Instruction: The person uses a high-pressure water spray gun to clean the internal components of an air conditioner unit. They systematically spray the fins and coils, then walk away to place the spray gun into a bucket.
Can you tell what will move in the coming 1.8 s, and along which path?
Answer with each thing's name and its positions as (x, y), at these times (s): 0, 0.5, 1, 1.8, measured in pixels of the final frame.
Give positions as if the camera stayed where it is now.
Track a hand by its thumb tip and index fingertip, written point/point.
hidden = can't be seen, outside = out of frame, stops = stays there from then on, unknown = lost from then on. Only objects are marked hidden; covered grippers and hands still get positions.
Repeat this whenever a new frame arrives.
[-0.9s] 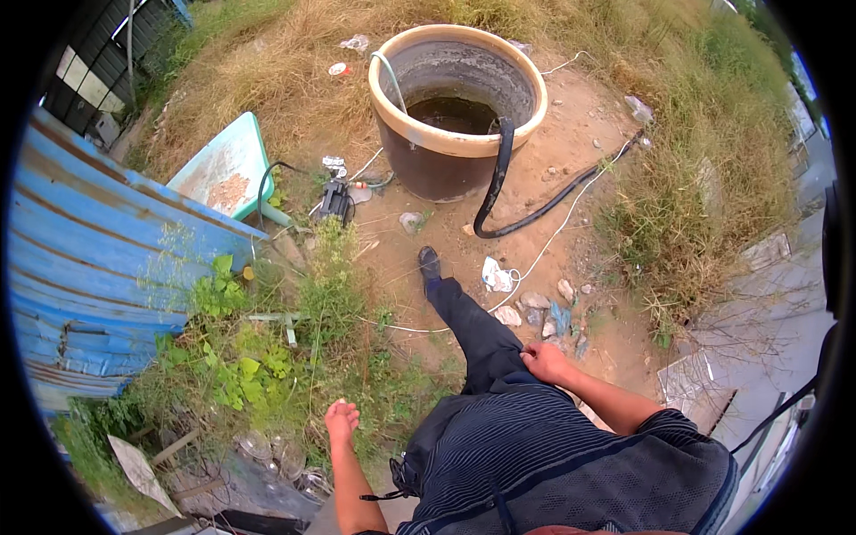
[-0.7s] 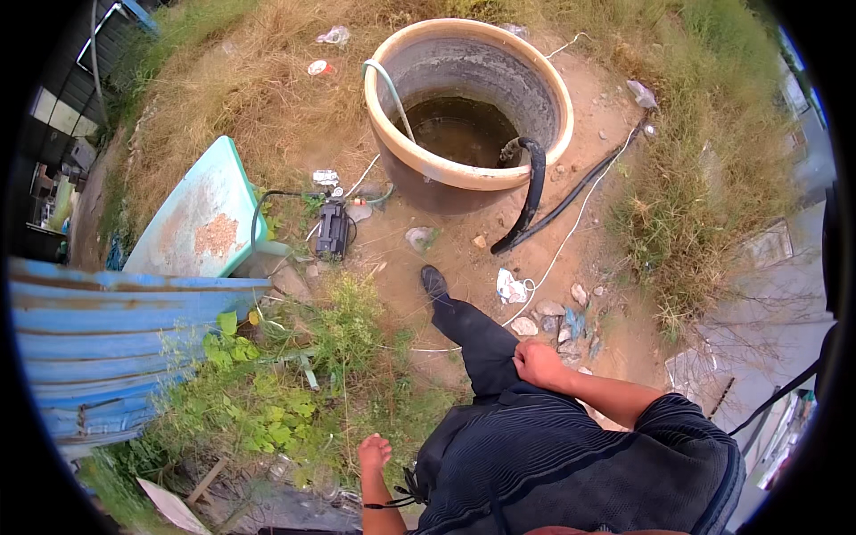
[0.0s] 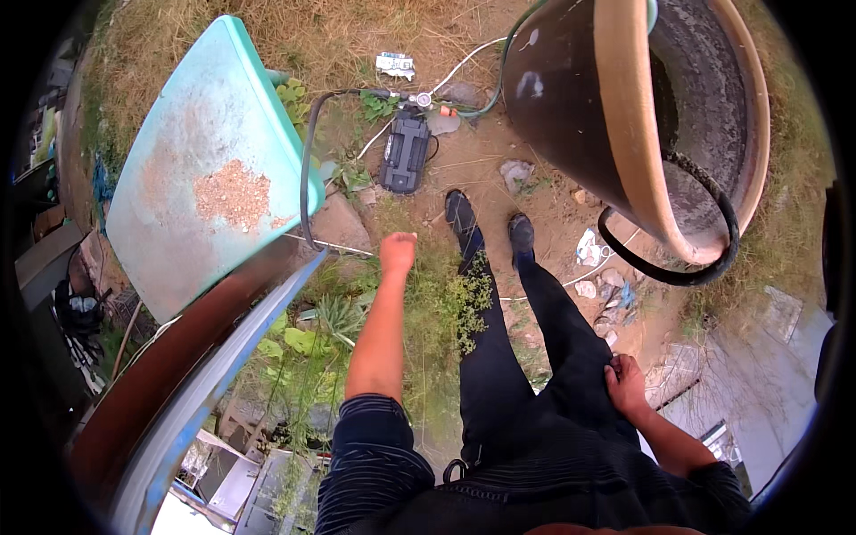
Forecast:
left hand: (414, 234)/(409, 239) (420, 144)/(392, 131) (412, 153)/(392, 132) (455, 359)/(458, 358)
right hand: (606, 371)/(612, 366) (580, 387)/(586, 388) (577, 387)/(583, 393) (608, 375)/(606, 379)

